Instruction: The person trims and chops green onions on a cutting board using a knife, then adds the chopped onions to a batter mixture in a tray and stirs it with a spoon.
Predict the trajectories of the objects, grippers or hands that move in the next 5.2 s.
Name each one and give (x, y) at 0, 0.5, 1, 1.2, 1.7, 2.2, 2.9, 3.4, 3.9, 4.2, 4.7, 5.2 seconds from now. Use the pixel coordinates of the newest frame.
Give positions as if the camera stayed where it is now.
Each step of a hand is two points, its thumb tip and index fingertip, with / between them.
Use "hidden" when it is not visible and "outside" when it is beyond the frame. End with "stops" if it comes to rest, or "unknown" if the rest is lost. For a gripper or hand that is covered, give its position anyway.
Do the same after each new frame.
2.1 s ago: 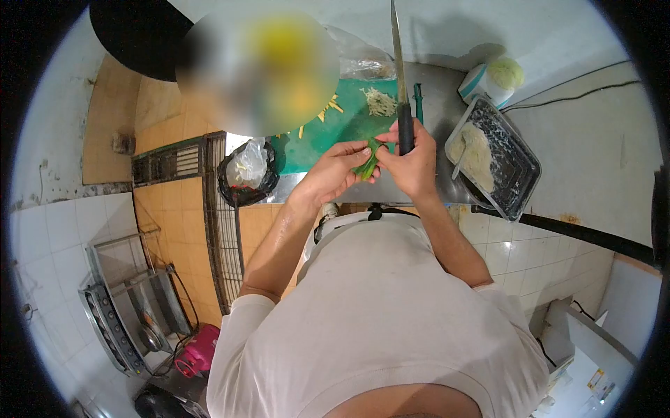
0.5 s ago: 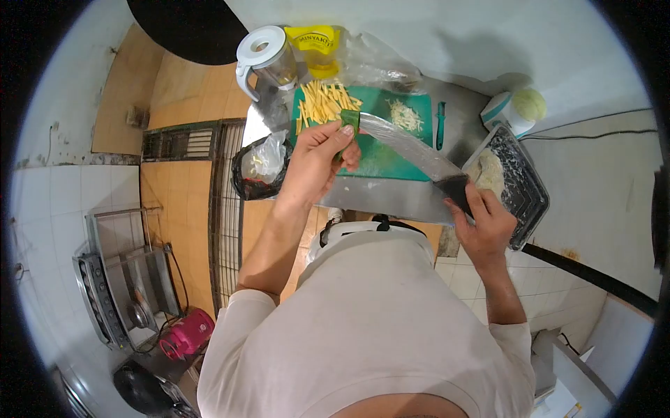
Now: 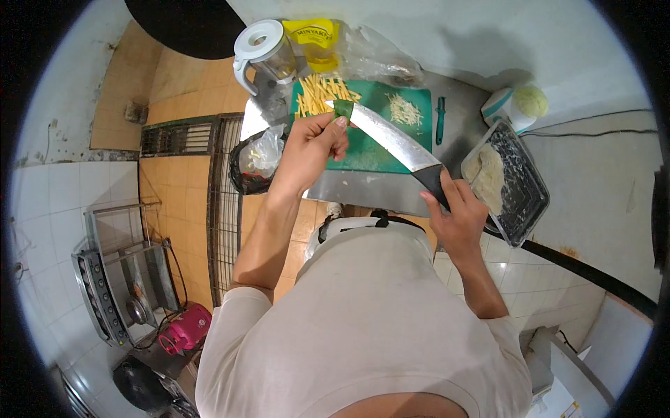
large black-handled knife: (400, 145) (396, 127) (422, 118) (426, 105) (414, 99) (414, 113) (437, 99) (422, 79) (408, 81) (401, 81) (426, 135) (420, 148)
bunch of green onion leaves: (342, 113) (394, 176) (377, 159) (388, 165) (363, 155) (358, 165) (362, 162) (376, 160) (372, 165) (372, 163) (313, 132) (319, 123)
left hand: (345, 119)/(339, 141) (389, 181)/(390, 193) (378, 158)/(383, 170) (386, 168)/(387, 181) (362, 163)/(370, 174) (352, 169)/(360, 165) (365, 159)/(366, 153) (361, 145)/(375, 141) (371, 150)/(386, 157) (370, 153)/(382, 164) (305, 128)/(325, 133) (317, 121)/(333, 127)
right hand: (423, 195)/(441, 168) (412, 178)/(429, 155) (402, 171)/(410, 172) (394, 171)/(407, 160) (364, 159)/(386, 154) (361, 169)/(383, 161) (386, 163)/(401, 151) (384, 152)/(399, 136) (378, 151)/(393, 143) (382, 148)/(392, 139) (477, 188)/(485, 160) (468, 196)/(478, 164)

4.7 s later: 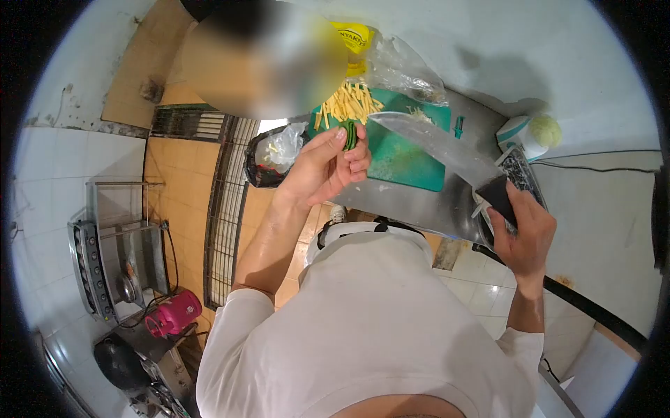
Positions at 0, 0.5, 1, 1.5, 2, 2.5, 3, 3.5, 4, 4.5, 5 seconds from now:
large black-handled knife: (453, 154) (445, 163) (443, 164) (426, 166) (425, 160) (457, 169) (463, 173) (448, 171) (448, 166) (444, 164) (453, 160)
bunch of green onion leaves: (349, 135) (355, 127) (365, 126) (360, 119) (378, 132) (392, 163) (395, 155) (398, 154) (394, 155) (394, 152) (386, 151)
left hand: (341, 129)/(361, 138) (354, 124)/(367, 133) (368, 127)/(377, 138) (362, 118)/(366, 136) (379, 128)/(375, 142) (398, 157)/(390, 166) (394, 151)/(384, 162) (393, 157)/(387, 162) (389, 157)/(385, 157) (388, 155)/(383, 157) (379, 155)/(377, 157)
right hand: (493, 209)/(505, 184) (484, 216)/(498, 187) (479, 220)/(493, 190) (449, 214)/(464, 191) (418, 206)/(429, 193) (420, 213)/(425, 213) (422, 211)/(426, 215) (422, 209)/(425, 213) (423, 200)/(426, 208) (419, 198)/(421, 207) (432, 194)/(432, 203)

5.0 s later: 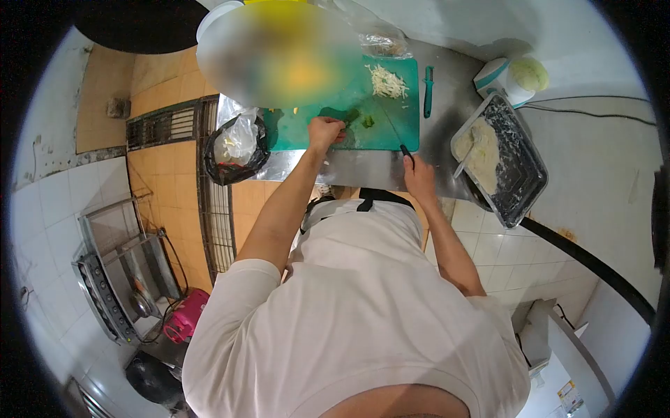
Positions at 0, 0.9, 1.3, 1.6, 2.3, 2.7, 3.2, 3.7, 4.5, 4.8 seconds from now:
large black-handled knife: (396, 133) (361, 139) (383, 138) (393, 121) (324, 116) stops
bunch of green onion leaves: (350, 118) (342, 116) (335, 120) (336, 120) (320, 131) (329, 131) (330, 135) (325, 135) (314, 139) (316, 145)
left hand: (342, 124)/(341, 126) (338, 125)/(336, 126) (327, 126)/(326, 126) (333, 131)/(331, 129) (320, 134)/(318, 131) (324, 132)/(324, 129) (324, 134)/(324, 129) (319, 136)/(321, 128) (308, 147)/(307, 140) (311, 152)/(309, 146)
right hand: (406, 158)/(408, 166) (379, 152)/(386, 160) (396, 157)/(402, 161) (401, 140)/(411, 134) (338, 112)/(338, 106) (333, 134)/(332, 129) (333, 145)/(339, 142) (326, 139)/(338, 135) (380, 127)/(382, 120) (368, 124)/(371, 116)

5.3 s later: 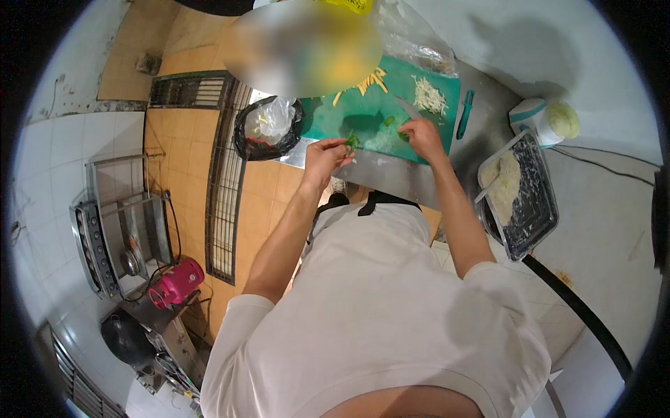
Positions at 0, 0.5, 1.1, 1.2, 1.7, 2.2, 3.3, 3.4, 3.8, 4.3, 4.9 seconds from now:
large black-handled knife: (411, 110) (411, 110) (411, 110) (411, 110) (411, 110) (411, 110) (415, 133) (420, 131) (427, 127) (426, 133) (401, 142)
bunch of green onion leaves: (353, 141) (353, 141) (351, 142) (351, 143) (347, 146) (360, 147) (375, 132) (378, 128) (379, 129) (380, 125) (378, 123)
left hand: (347, 148)/(345, 141) (347, 148)/(346, 141) (345, 148)/(344, 143) (344, 149)/(343, 143) (341, 151)/(340, 146) (355, 151)/(355, 145) (370, 134)/(371, 129) (374, 130)/(376, 125) (373, 133)/(377, 126) (374, 126)/(375, 121) (373, 124)/(375, 121)
right hand: (408, 132)/(404, 127) (402, 134)/(402, 130) (403, 132)/(401, 129) (399, 126)/(397, 124) (391, 121)/(389, 118) (371, 150)/(367, 143) (418, 151)/(429, 137) (429, 157)/(443, 141) (434, 160)/(445, 146) (428, 162)/(433, 152) (409, 174)/(410, 151)

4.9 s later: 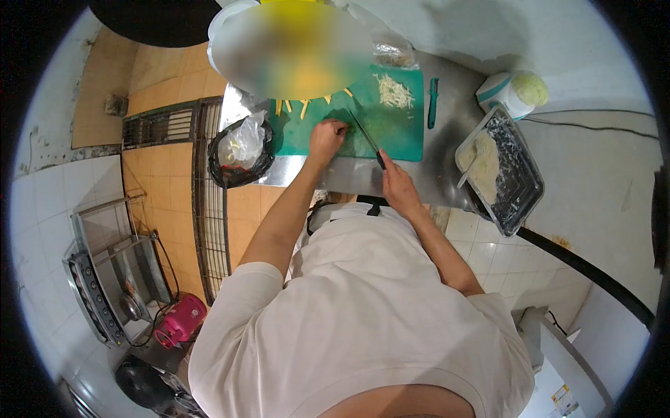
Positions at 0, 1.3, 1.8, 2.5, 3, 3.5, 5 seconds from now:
large black-handled knife: (372, 143) (375, 146) (382, 134) (384, 129) (386, 128) (391, 131) (376, 146)
bunch of green onion leaves: (348, 129) (361, 125) (361, 125) (362, 127) stops
left hand: (343, 130)/(344, 127) (355, 130)/(357, 127) stops
right hand: (386, 173)/(384, 150) (385, 184)/(387, 160) (392, 170)/(393, 146) (398, 162)/(397, 140) (399, 157)/(398, 136) (404, 161)/(402, 138) (386, 183)/(386, 161)

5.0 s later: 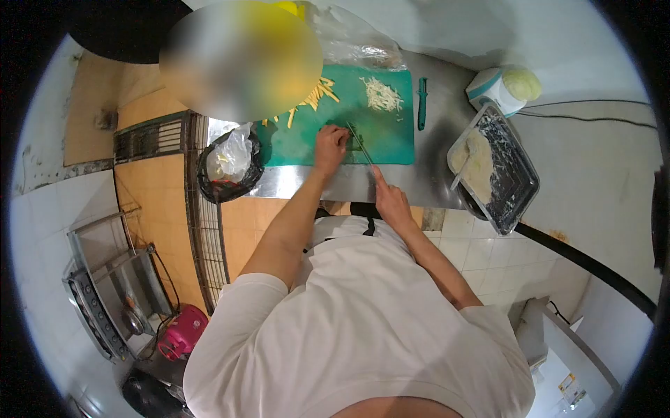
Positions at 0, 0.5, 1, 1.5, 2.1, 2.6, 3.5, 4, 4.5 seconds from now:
large black-handled knife: (365, 153) (358, 140) (361, 141) (376, 154) (368, 149) (371, 147) (364, 147) (358, 142) (366, 155)
left hand: (345, 137)/(347, 134) (349, 143)/(348, 134) (351, 151)/(350, 140) (347, 143)/(348, 140) (345, 138)/(346, 132) stops
right hand: (378, 189)/(376, 166) (372, 173)/(370, 150) (372, 175)/(370, 152) (389, 189)/(386, 167) (383, 186)/(382, 162) (382, 182)/(382, 158) (382, 181)/(378, 158) (375, 175)/(371, 152) (382, 189)/(379, 167)

